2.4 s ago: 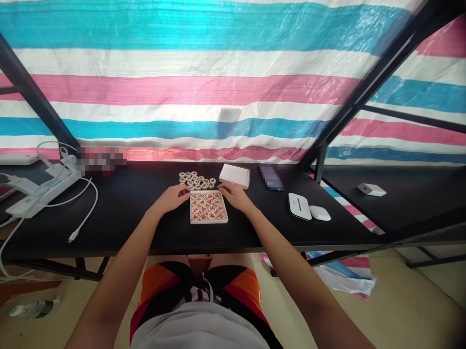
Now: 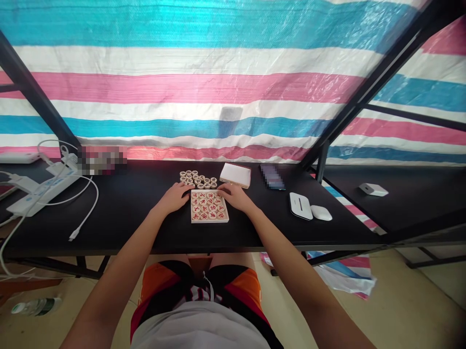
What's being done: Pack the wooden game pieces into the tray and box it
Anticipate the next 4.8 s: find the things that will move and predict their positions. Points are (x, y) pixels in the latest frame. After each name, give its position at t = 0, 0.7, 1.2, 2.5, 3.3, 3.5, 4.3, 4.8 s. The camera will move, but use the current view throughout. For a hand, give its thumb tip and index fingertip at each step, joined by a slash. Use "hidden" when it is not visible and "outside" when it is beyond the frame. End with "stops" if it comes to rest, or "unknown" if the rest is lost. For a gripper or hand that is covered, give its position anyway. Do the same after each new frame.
round wooden piece with red character: (218, 196) (218, 196) (218, 195) (218, 195) (219, 195) (223, 185) (221, 188) (216, 188)

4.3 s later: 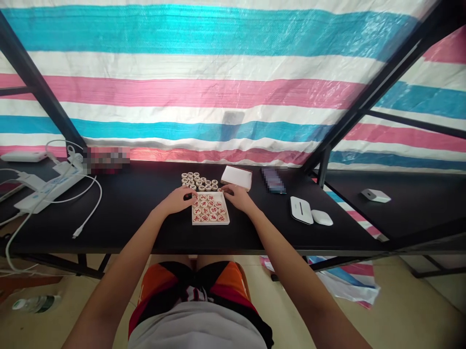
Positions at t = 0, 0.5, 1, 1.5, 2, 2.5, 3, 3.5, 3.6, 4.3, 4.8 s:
right hand: (224, 193)/(220, 191) (217, 197)/(214, 196) (213, 201)/(212, 197) (213, 206)/(211, 201) (216, 205)/(213, 202) (219, 204)/(209, 201) (220, 204)/(207, 201) (219, 205)/(212, 202) (218, 204)/(213, 202) (223, 204)/(211, 200) (222, 205)/(214, 203)

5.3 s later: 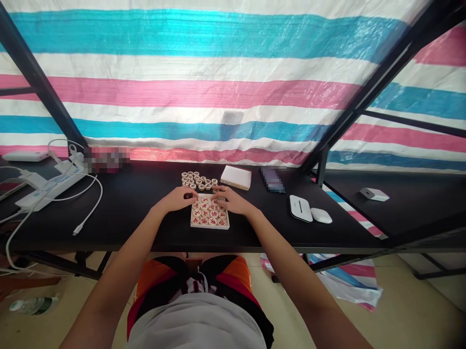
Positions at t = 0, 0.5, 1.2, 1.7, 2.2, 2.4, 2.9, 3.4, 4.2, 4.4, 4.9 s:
round wooden piece with red character: (216, 201) (217, 202) (226, 187) (223, 192) (219, 189) (219, 189) hidden hidden hidden hidden hidden
round wooden piece with red character: hidden hidden (220, 209) (220, 209) (220, 209) (220, 209) (220, 209) (220, 209) (218, 204) (217, 202) (221, 188)
right hand: (219, 203)/(211, 202) (219, 205)/(215, 202) (226, 188)/(227, 187) (224, 191)/(227, 193) (219, 192)/(214, 193) (218, 193)/(213, 193) (217, 194)/(210, 192) (219, 196)/(216, 193) (217, 204)/(212, 199) (216, 206)/(213, 201) (221, 190)/(221, 187)

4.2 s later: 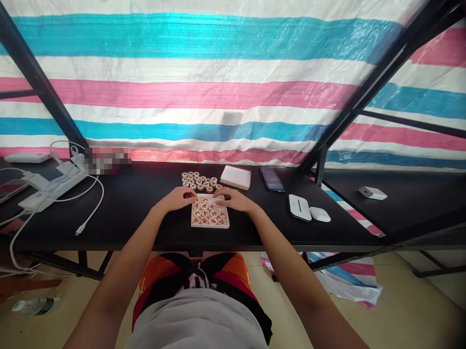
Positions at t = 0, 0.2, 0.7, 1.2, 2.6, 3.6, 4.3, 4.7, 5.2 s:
round wooden piece with red character: (218, 204) (216, 201) (220, 187) (223, 191) (220, 189) hidden hidden hidden hidden
round wooden piece with red character: hidden hidden (211, 206) (211, 206) (211, 206) (212, 203) (214, 196) (223, 190) (222, 187)
right hand: (217, 203)/(212, 198) (216, 206)/(212, 201) (221, 190)/(220, 187) (224, 193)/(223, 191) (218, 192)/(220, 192) (212, 201)/(211, 200) (213, 199)/(213, 197) (224, 190)/(226, 190) (223, 193)/(221, 193)

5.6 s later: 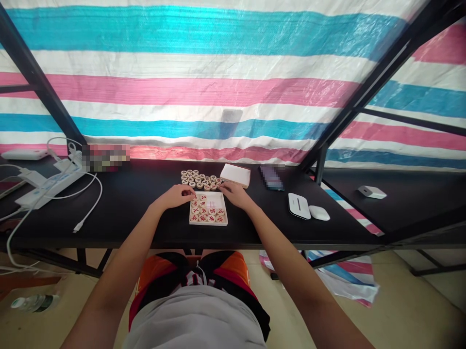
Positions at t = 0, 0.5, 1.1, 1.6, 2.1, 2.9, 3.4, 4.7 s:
round wooden piece with red character: (203, 199) (205, 198) (212, 199) (211, 200) (213, 195) (221, 190) (218, 188) hidden
right hand: (221, 187)/(218, 189) (212, 201)/(204, 195) (212, 204)/(211, 201) (210, 204)/(211, 204) (213, 199)/(212, 196) (222, 192)/(218, 190) (222, 189)/(217, 188) (211, 205)/(207, 201)

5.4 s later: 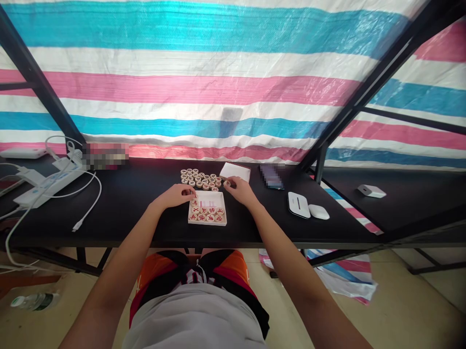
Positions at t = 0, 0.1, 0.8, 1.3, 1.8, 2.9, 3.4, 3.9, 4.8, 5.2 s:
round wooden piece with red character: (194, 197) (194, 197) (194, 194) (194, 195) (193, 196) (185, 187) hidden hidden (189, 188) hidden
round wooden piece with red character: (194, 204) (194, 204) (194, 204) (198, 203) (200, 201) (202, 200) (201, 199) (199, 201) (179, 187) (184, 187)
left hand: (196, 197)/(195, 198) (196, 197)/(195, 198) (197, 199)/(195, 199) (198, 202)/(199, 196) (198, 202)/(198, 198) (190, 190)/(190, 188) (202, 197)/(202, 195) (202, 203)/(201, 199) (187, 190)/(184, 188) (189, 191)/(189, 189)

